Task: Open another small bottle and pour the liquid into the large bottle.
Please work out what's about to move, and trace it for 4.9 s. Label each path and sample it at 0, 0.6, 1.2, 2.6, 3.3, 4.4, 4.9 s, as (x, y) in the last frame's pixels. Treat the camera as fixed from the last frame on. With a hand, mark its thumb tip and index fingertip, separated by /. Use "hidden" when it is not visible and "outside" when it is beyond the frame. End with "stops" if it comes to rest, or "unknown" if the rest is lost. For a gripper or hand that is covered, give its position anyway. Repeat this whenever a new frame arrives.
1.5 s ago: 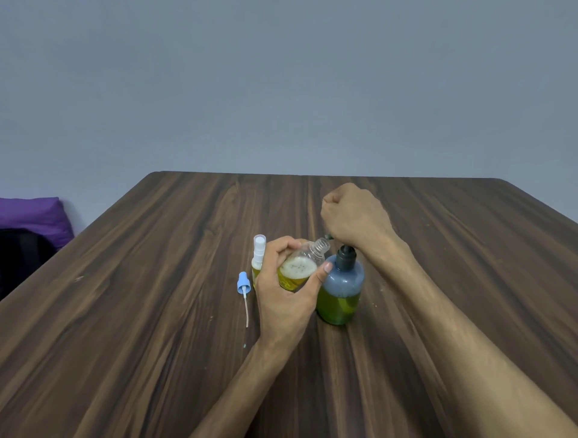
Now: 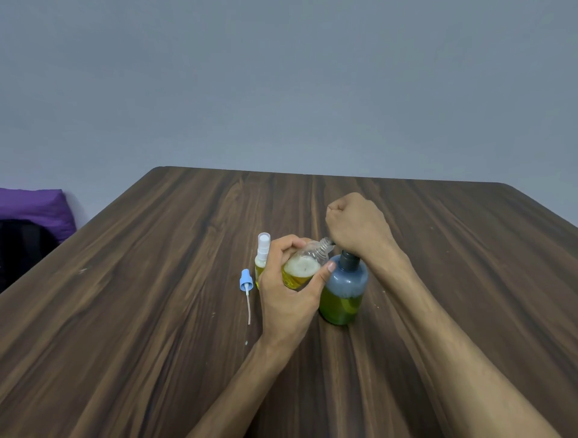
right hand: (342, 216)/(342, 228) (339, 214)/(339, 228) (350, 193)/(342, 201) (345, 200)/(343, 216) (344, 204)/(341, 219) (343, 201)/(343, 216) (345, 200)/(344, 214)

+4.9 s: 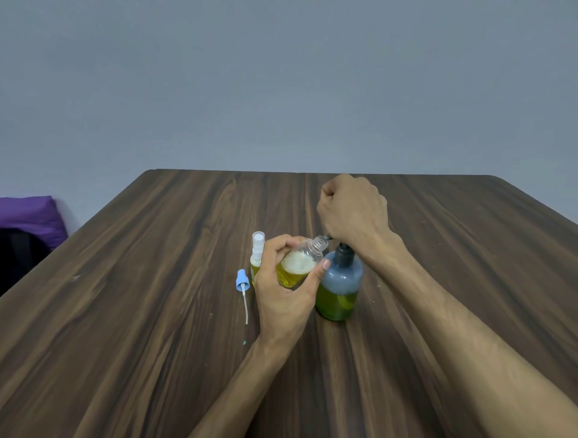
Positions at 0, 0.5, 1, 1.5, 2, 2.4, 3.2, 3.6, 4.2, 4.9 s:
right hand: (338, 197)/(337, 210) (337, 198)/(334, 215) (341, 195)/(337, 211) (341, 193)/(337, 208) (342, 197)/(335, 210) (337, 200)/(327, 214) (341, 193)/(333, 210) (341, 202)/(337, 219) (341, 201)/(331, 216) (351, 221)/(324, 253)

